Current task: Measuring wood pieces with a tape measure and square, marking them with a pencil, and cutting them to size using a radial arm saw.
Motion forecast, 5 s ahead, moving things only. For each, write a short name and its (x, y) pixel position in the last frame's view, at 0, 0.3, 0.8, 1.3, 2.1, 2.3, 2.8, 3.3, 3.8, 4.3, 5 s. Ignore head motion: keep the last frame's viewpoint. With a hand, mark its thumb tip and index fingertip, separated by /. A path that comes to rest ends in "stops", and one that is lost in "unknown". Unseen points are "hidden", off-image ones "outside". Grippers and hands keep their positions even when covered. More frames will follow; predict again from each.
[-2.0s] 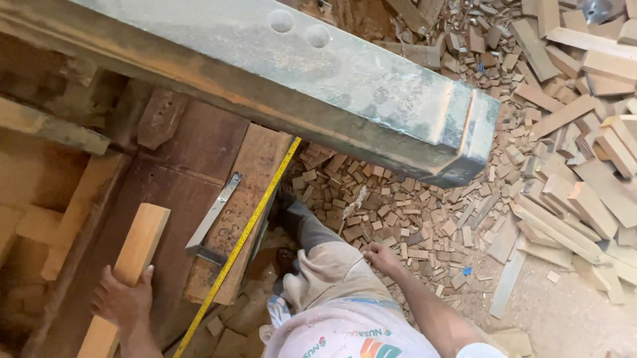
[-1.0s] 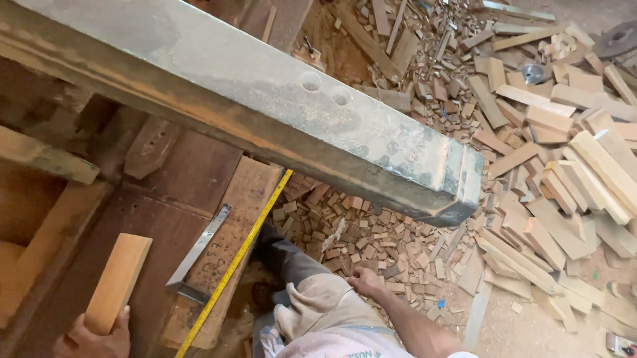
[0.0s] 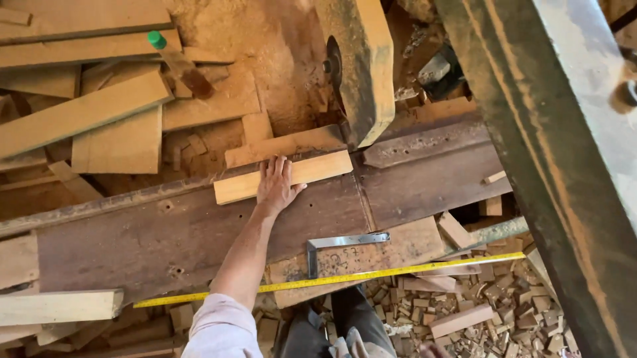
short orange wood block: (284, 177) (290, 178) (300, 176) (300, 171) (298, 172) (297, 173) (296, 175) (295, 175) (296, 175) (307, 191) (296, 173)
radial arm saw head with handle: (360, 65) (360, 65) (360, 65) (371, 64) (373, 77) (371, 83) (378, 99) (397, 130) (377, 102) (363, 53) (367, 59)
left hand: (303, 187)/(289, 163) (309, 187)/(292, 162) (318, 183)/(304, 160) (324, 180)/(309, 158) (324, 181)/(308, 160) (324, 181)/(310, 159) (324, 182)/(310, 162) (326, 182)/(310, 164) (328, 181)/(311, 162) (330, 198)/(321, 187) (323, 179)/(309, 156)

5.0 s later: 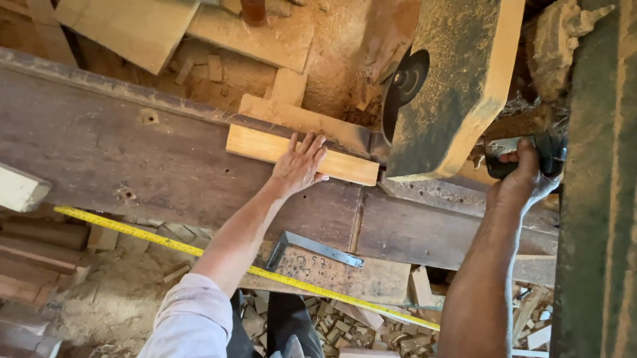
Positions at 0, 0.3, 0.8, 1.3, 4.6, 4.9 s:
short orange wood block: (303, 155) (306, 156) (308, 156) (304, 156) (217, 195) (217, 195)
radial arm saw head with handle: (453, 85) (452, 84) (439, 89) (424, 126) (416, 203) (416, 203)
long pale wood plank: (20, 188) (20, 188) (20, 188) (20, 188) outside outside
left hand: (326, 176)/(324, 146) (330, 179)/(328, 147) (330, 179)/(329, 149) (328, 181)/(328, 150) outside outside
right hand: (521, 143)/(534, 142) (519, 143)/(527, 143) (518, 171)/(522, 178) (515, 209)/(512, 216) (253, 318)/(255, 311) (267, 355)/(212, 323)

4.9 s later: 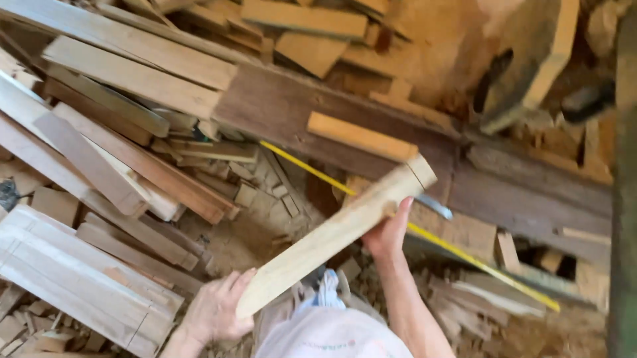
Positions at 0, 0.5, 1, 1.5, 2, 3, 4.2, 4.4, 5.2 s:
long pale wood plank: (333, 235) (404, 280) (403, 286) (408, 302) (403, 308) (381, 302) (371, 336) (381, 341) (399, 217)
left hand: (248, 320)/(253, 269) (312, 273)/(293, 231) (305, 247)/(298, 222) (303, 270)/(299, 232) (315, 275)/(301, 243) (329, 264)/(331, 229) (329, 287)/(328, 263) (328, 287)/(329, 262) (322, 168)/(313, 152)
right hand: (413, 200)/(372, 188) (511, 319)/(479, 271) (478, 343)/(462, 318) outside/(484, 329) (480, 352)/(477, 345) (433, 343)/(425, 325) outside/(401, 357) outside/(406, 356) (447, 245)/(432, 246)

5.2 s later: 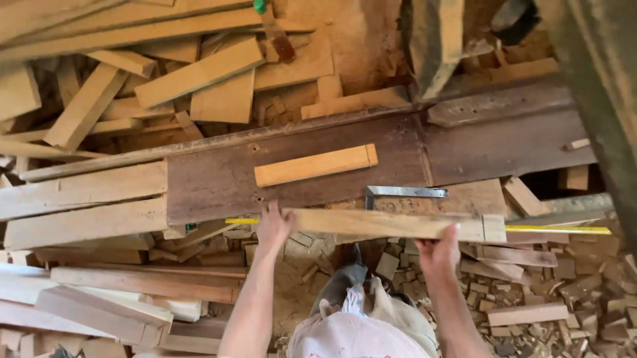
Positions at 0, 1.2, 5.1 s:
short orange wood block: (316, 165) (332, 212) hidden
long pale wood plank: (393, 225) (326, 173) (322, 163)
left hand: (294, 215)/(278, 203) (314, 253)/(305, 230) (277, 187)/(256, 184)
right hand: (456, 228)/(444, 230) (360, 224)/(355, 223) unknown

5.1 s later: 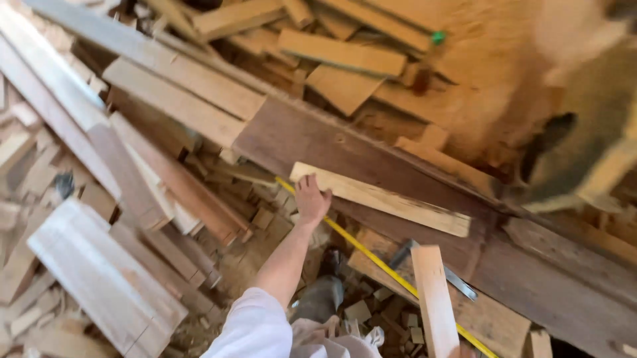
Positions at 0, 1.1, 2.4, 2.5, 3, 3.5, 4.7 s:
left hand: (330, 191)/(315, 176) (304, 180)/(297, 166) (297, 173)/(296, 166) (297, 173)/(296, 167) (296, 173)/(295, 166) (296, 173)/(292, 164) (298, 169)/(293, 160)

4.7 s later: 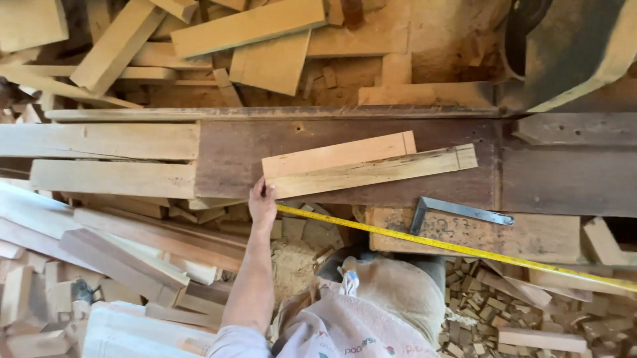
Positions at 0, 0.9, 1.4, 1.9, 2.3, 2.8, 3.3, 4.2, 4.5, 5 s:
long pale wood plank: (371, 172) (369, 176) (369, 176) (358, 178) stops
metal try square: (460, 210) (460, 210) (475, 209) (435, 175) (399, 166) (396, 157) stops
red pencil: hidden (426, 209) (425, 205) (454, 218) (420, 199) (414, 192) (416, 189) (415, 188) (413, 188) (419, 187)
left hand: (273, 185)/(264, 177) (346, 228)/(341, 204) (340, 218)/(333, 200) (370, 205)/(365, 181) (378, 180)/(370, 145) (390, 205)/(388, 148) (388, 203)/(393, 156) stops
right hand: (570, 238)/(554, 240) (411, 215)/(439, 213) (414, 213)/(436, 207) (434, 221)/(443, 211) (408, 201)/(412, 198) (402, 195)/(404, 194) (400, 190)/(405, 188) (398, 191)/(405, 188) (398, 191)/(404, 188) (404, 188)/(409, 188)

